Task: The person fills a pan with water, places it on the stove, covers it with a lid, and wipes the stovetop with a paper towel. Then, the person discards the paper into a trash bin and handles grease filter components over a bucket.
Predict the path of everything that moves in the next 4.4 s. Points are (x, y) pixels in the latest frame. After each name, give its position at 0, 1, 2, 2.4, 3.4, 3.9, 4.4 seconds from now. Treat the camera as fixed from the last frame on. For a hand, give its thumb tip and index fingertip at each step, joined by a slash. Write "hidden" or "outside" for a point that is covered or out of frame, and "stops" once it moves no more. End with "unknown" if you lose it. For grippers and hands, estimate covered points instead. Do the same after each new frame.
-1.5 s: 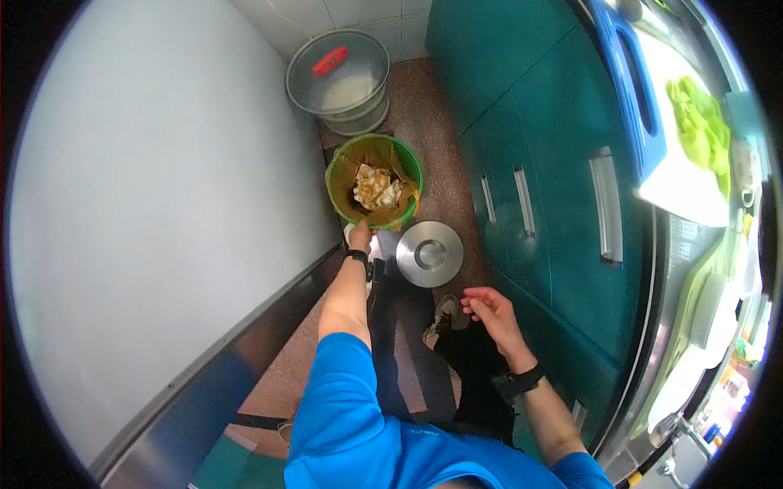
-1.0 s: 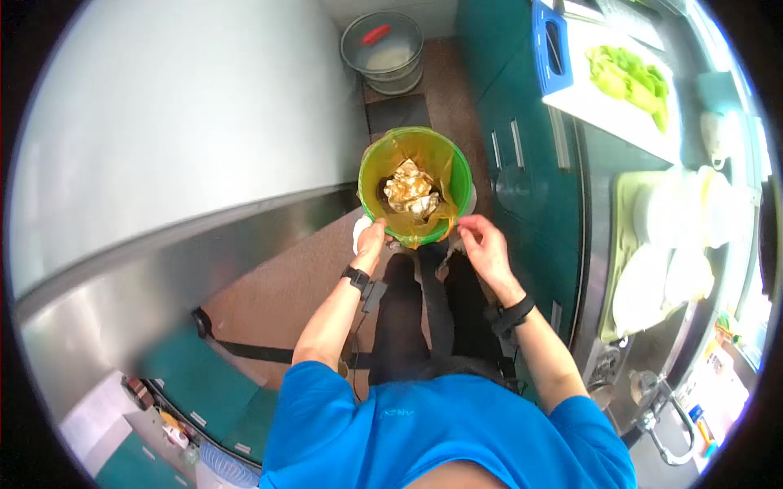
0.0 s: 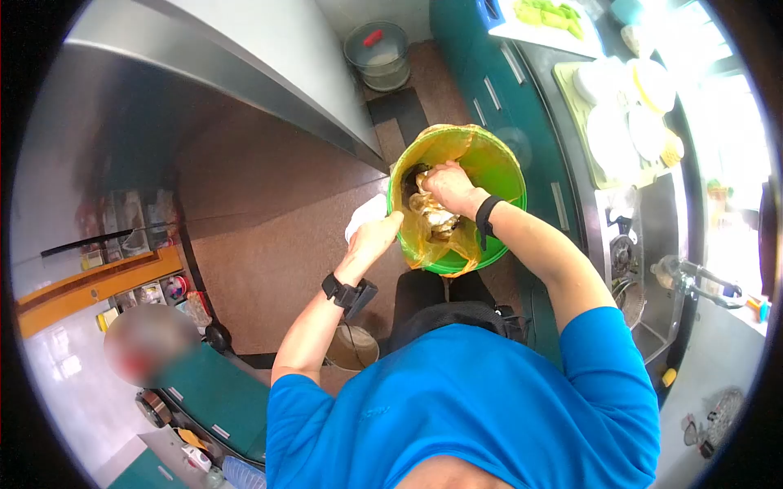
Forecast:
green trash bin with yellow liner: (456, 200) (464, 187) (456, 190) (459, 180) (450, 171) (456, 169) (471, 222)
clear grease cup with brown residue: hidden (425, 184) (423, 190) (421, 178) (437, 157) (449, 140) (491, 195)
left hand: (396, 213)/(390, 212) (403, 197)/(398, 202) (397, 194)/(392, 204) (403, 181)/(396, 186) (386, 182)/(383, 185) (389, 171)/(389, 184) (415, 195)/(415, 191)
right hand: (434, 185)/(430, 183) (444, 174)/(434, 166) (430, 171)/(424, 166) (431, 164)/(425, 158) (445, 143)/(440, 136) (476, 117)/(478, 111) (523, 208)/(527, 204)

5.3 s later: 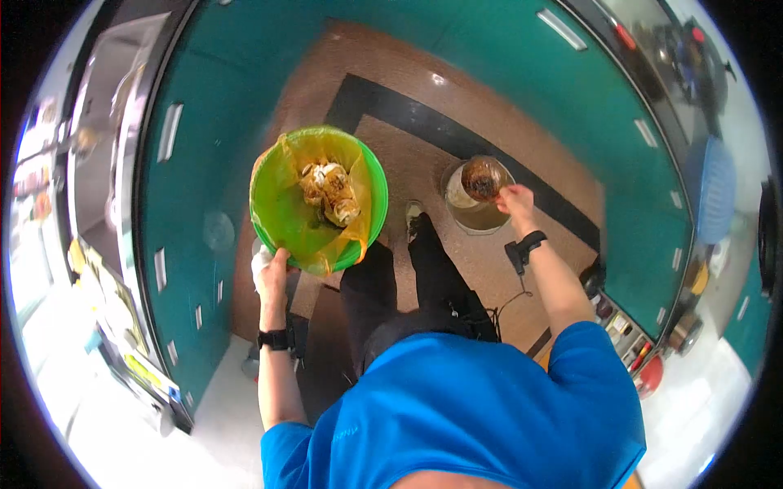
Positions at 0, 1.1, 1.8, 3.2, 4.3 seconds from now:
green trash bin with yellow liner: (319, 199) (395, 177) (427, 214) (428, 301) (397, 341)
left hand: (282, 246)/(285, 242) (354, 201)/(356, 199) (352, 248)/(342, 247) (337, 338)/(325, 320) (308, 367)/(301, 355)
right hand: (501, 185)/(501, 187) (494, 189)/(496, 185) (423, 212)/(421, 211) (409, 247)/(407, 242) (377, 249)/(375, 246)

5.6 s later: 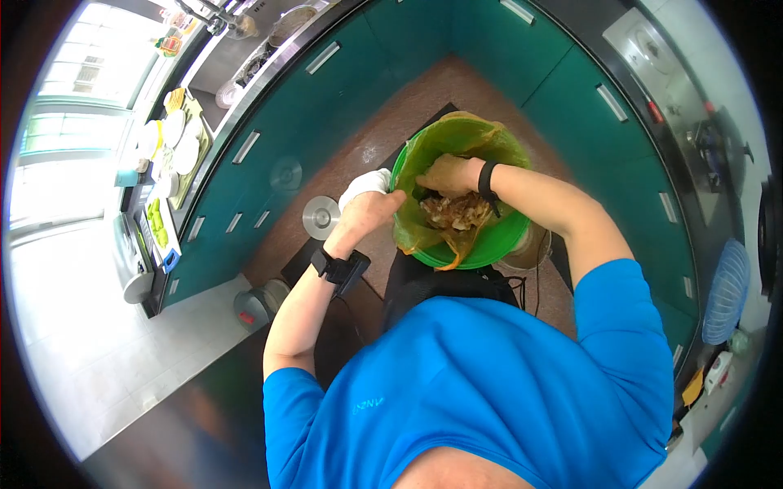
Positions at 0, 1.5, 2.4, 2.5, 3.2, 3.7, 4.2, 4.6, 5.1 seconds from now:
green trash bin with yellow liner: (462, 192) (470, 166) (436, 184) (438, 189) (451, 225) stops
clear grease cup with dark residue: hidden (484, 151) (454, 182) (456, 188) (469, 218) (483, 230) (481, 224) (477, 222) (467, 227)
left hand: (399, 190)/(394, 191) (410, 169)/(410, 173) (396, 189)/(395, 190) (402, 198)/(401, 198) (428, 232)/(427, 232) (434, 234)/(431, 231) (452, 217)/(446, 217) (453, 217)/(448, 219) (461, 230)/(460, 226)
right hand: (443, 185)/(433, 178) (503, 153)/(497, 133) (468, 183)/(465, 177) (470, 190)/(467, 184) (477, 219)/(474, 217) (491, 233)/(488, 227) (490, 226)/(486, 219) (487, 223)/(485, 217) (475, 224)/(477, 219)

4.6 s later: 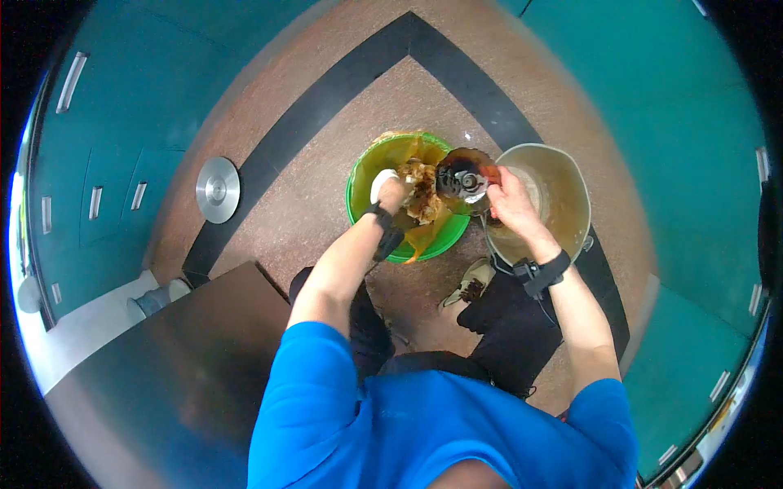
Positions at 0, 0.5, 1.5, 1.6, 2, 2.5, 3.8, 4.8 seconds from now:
clear grease cup with dark residue: (467, 181) (443, 193) (430, 187) (430, 187) (434, 174) (445, 176) (463, 172) (433, 190)
crumpled soiled paper wad: hidden (425, 182) (434, 200) (432, 202) (407, 216) (398, 195) hidden hidden
left hand: (411, 179)/(402, 182) (427, 194)/(425, 184) (409, 203)/(431, 198) (411, 207)/(430, 202) (401, 212)/(406, 210) (391, 200)/(392, 194) (415, 175)/(415, 174) (415, 189)/(432, 177)
right hand: (492, 182)/(484, 171) (462, 186)/(465, 175) (453, 185)/(449, 167) (452, 186)/(448, 166) (457, 179)/(457, 157) (467, 182)/(465, 160) (486, 180)/(489, 158) (453, 187)/(451, 167)

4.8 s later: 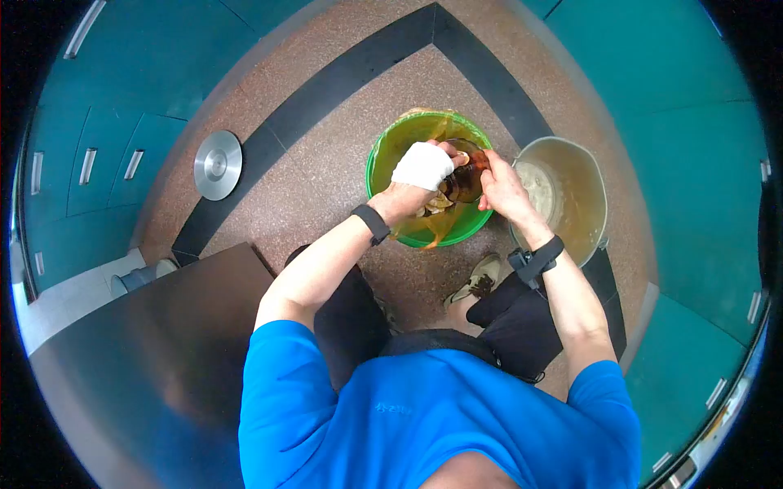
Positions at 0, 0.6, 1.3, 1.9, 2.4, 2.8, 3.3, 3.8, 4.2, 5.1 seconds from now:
clear grease cup with dark residue: (464, 171) (458, 172) (447, 173) (466, 157) (504, 146) (558, 193) (528, 211) hidden hidden hidden
crumpled soiled paper wad: (459, 159) (447, 181) (447, 194) (444, 188) (432, 180) hidden hidden hidden hidden hidden
left hand: (447, 167)/(465, 156) (436, 187)/(450, 170) (433, 196)/(450, 188) (435, 185)/(444, 178) (423, 177)/(431, 168) (425, 164)/(424, 158) (384, 160)/(387, 147) (375, 155)/(375, 137) (356, 165)/(354, 152) (367, 168)/(365, 158)
right hand: (486, 170)/(483, 150) (478, 173)/(476, 155) (471, 170)/(467, 154) (488, 159)/(487, 146) (524, 156)/(519, 147) (574, 191)/(572, 188) (543, 204)/(547, 200) (446, 181)/(445, 179) (462, 193)/(456, 189) (422, 165)/(408, 149)

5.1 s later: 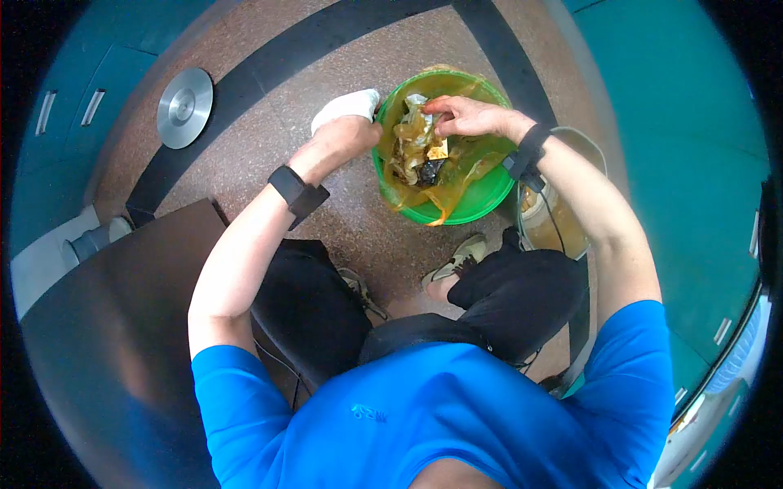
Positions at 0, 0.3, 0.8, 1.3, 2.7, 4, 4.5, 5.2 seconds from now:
green trash bin with yellow liner: (445, 148) (445, 147) (446, 142) (468, 102) (489, 100) hidden hidden hidden
left hand: (377, 120)/(374, 109) (376, 120)/(375, 107) (379, 131)/(379, 137) (406, 140)/(408, 142) (425, 133)/(424, 119) unknown
right hand: (439, 128)/(421, 107) (429, 124)/(412, 104) (422, 133)/(404, 116) (451, 157)/(437, 140) (503, 124)/(490, 99) unknown

